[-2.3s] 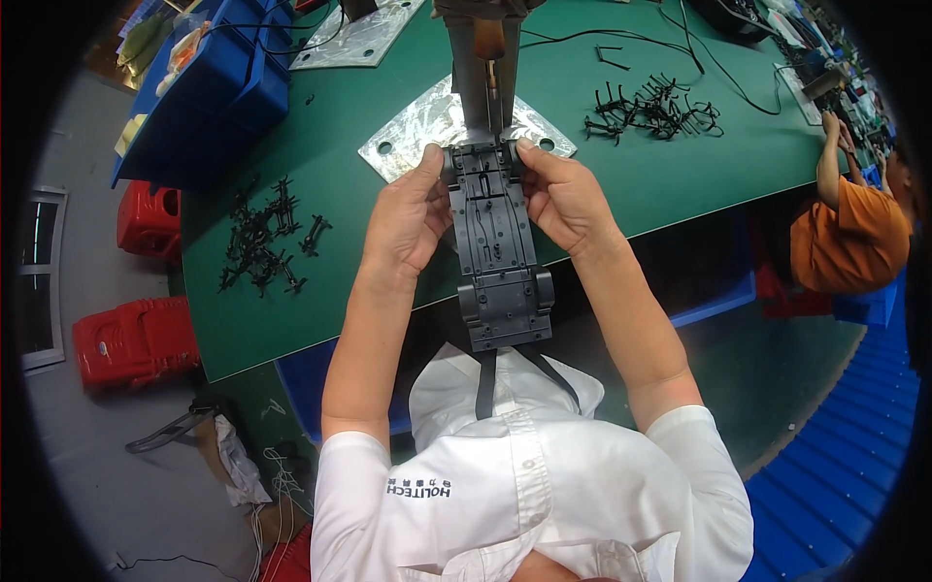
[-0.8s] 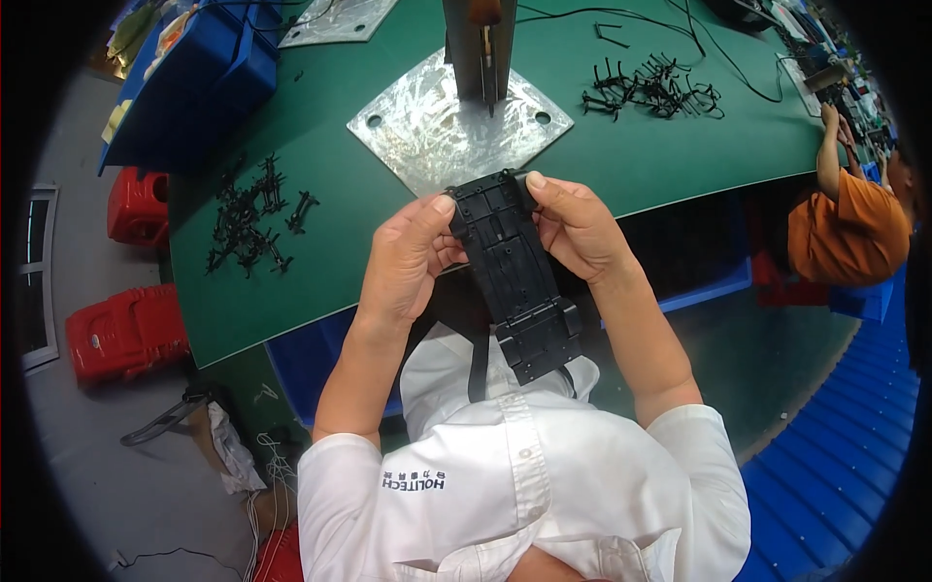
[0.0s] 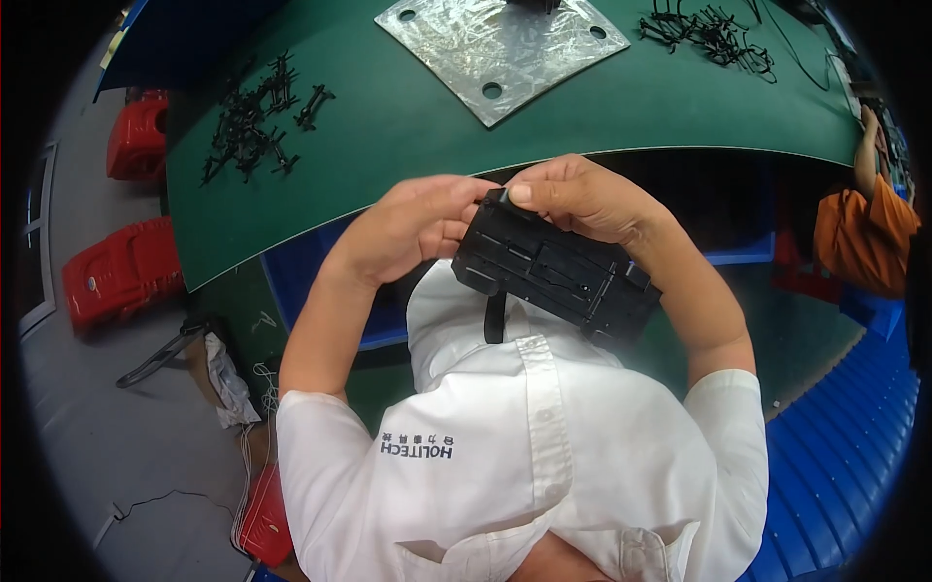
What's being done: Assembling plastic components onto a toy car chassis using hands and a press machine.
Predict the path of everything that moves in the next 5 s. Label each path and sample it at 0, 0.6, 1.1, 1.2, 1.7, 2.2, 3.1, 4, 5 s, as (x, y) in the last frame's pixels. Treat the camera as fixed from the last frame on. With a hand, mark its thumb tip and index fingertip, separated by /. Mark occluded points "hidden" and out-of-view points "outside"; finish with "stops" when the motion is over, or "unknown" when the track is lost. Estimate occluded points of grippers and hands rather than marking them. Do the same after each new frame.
black toy car chassis: (553, 271) (579, 293) (565, 247) (560, 218) (531, 144) (529, 133) (447, 133) (400, 159) (429, 149)
left hand: (471, 185)/(498, 195) (505, 237)/(511, 226) (466, 246)/(486, 229) (460, 235)/(480, 218) (468, 182)/(476, 163) (472, 184)/(481, 161) (441, 188)/(464, 185) (424, 216)/(434, 209) (443, 207)/(460, 187)
right hand: (516, 184)/(506, 204) (524, 224)/(536, 227) (621, 156)/(581, 170) (638, 172)/(587, 173) (540, 230)/(524, 185) (555, 212)/(548, 169) (500, 224)/(491, 193) (478, 239)/(456, 232) (495, 231)/(477, 211)

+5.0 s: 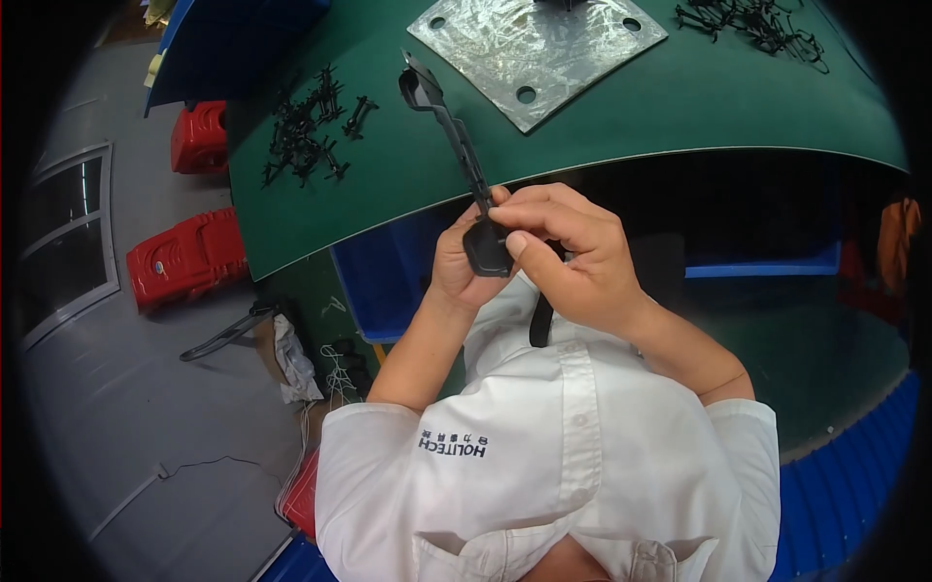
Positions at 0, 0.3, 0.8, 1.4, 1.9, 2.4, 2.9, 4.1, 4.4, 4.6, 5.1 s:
black toy car chassis: (463, 160) (485, 141) (522, 137) (541, 139) (542, 132) (547, 131) (564, 119) (632, 71) (625, 50) (616, 32) (624, 21)
left hand: (483, 214)/(501, 194) (488, 194)/(511, 184) (519, 193)/(529, 187) (535, 184)/(540, 180) (544, 177)/(544, 175) (537, 167)/(548, 173) (519, 165)/(550, 182) (554, 70)/(575, 97) (538, 42)/(558, 58) (528, 23)/(547, 35) (533, 6)/(555, 20)
right hand: (526, 241)/(508, 222) (544, 217)/(524, 202) (573, 207)/(548, 200) (582, 196)/(564, 191) (607, 189)/(575, 184) (597, 199)/(577, 189) (616, 181)/(592, 175) (648, 125)/(625, 130) (631, 95)/(606, 97) (621, 70)/(598, 75) (619, 55)/(595, 58)

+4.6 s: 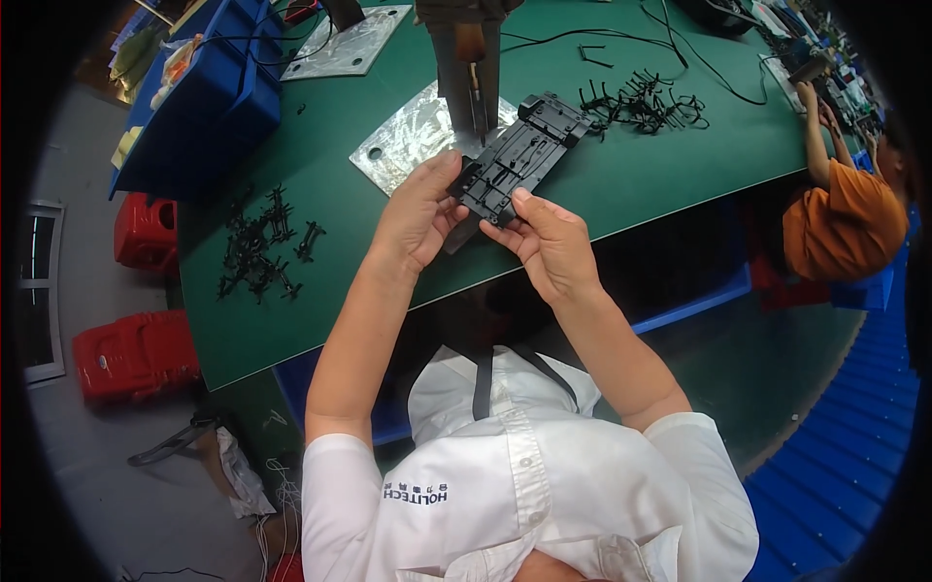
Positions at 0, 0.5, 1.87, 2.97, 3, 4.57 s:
black toy car chassis: (520, 157) (526, 146) (530, 139) stops
left hand: (451, 157)/(465, 164) (454, 140)/(471, 149) (452, 128)/(472, 138) stops

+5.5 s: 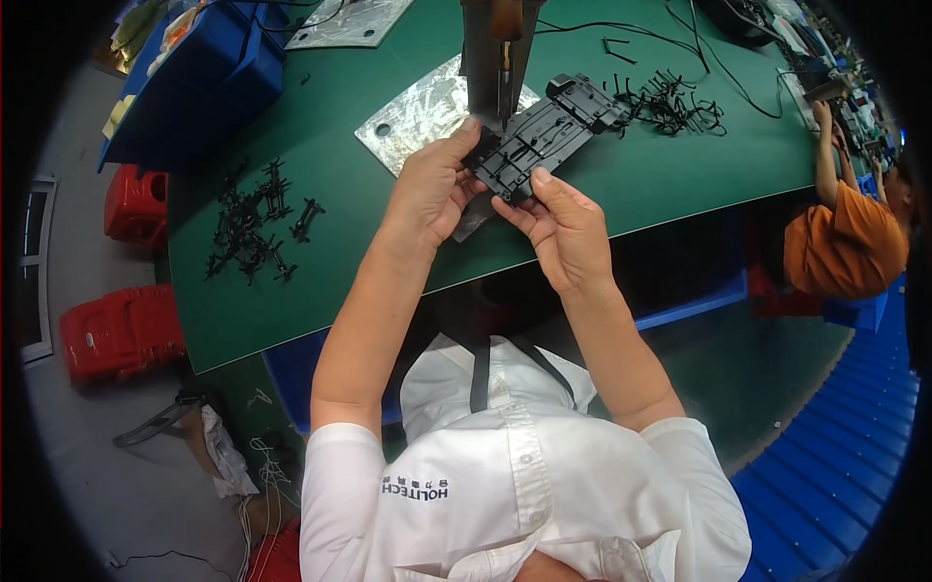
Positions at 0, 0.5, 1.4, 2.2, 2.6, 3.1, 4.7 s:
black toy car chassis: (543, 138) (535, 186) (486, 238) (471, 242) (453, 248) (454, 213) (447, 131)
left hand: (472, 121)/(488, 137) (478, 189)/(490, 199) (444, 289)/(444, 270) (433, 309)/(435, 280) (424, 288)/(442, 275) (450, 226)/(465, 236) unknown
right hand: (546, 173)/(524, 170) (560, 227)/(534, 227) (527, 290)/(501, 289) (515, 297)/(489, 291) (512, 297)/(487, 292) (533, 239)/(506, 245) (542, 110)/(524, 133)

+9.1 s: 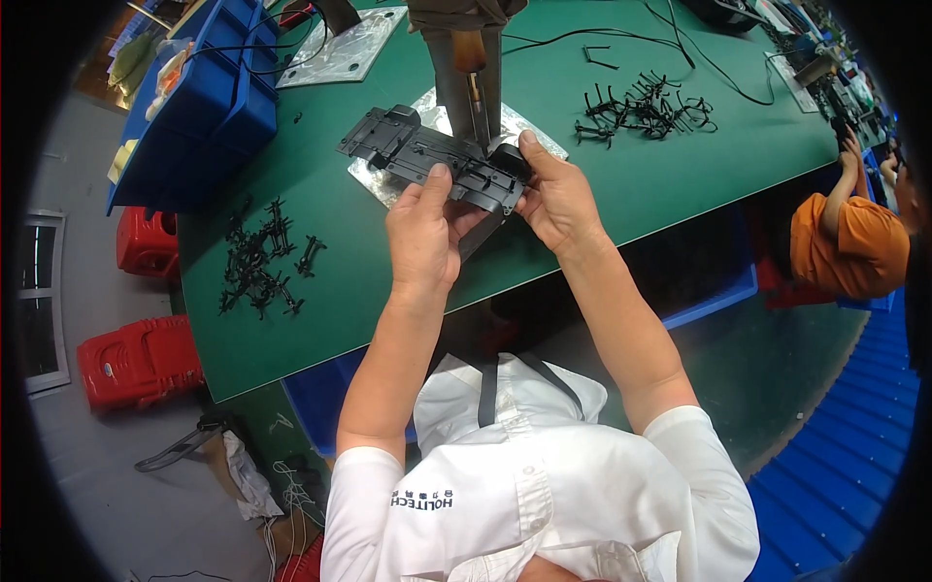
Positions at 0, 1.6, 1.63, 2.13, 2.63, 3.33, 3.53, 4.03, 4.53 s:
black toy car chassis: (434, 160) (461, 284) (460, 282) (479, 295) (448, 312) (435, 300) stops
small black pronged plastic axle part: hidden hidden hidden hidden hidden (625, 118) (647, 122) (666, 127) (652, 127)
left hand: (439, 165)/(456, 169) (458, 300)/(477, 304) (457, 300)/(476, 304) (445, 308)/(457, 293) (409, 300)/(413, 282) (396, 288)/(399, 273) stops
right hand: (526, 134)/(509, 146) (545, 291)/(527, 292) (544, 291)/(526, 292) (563, 320)/(548, 313) (606, 249)/(602, 241) (633, 130)/(634, 121) (660, 125)/(654, 121) (684, 122)/(674, 126) (676, 118)/(669, 122)

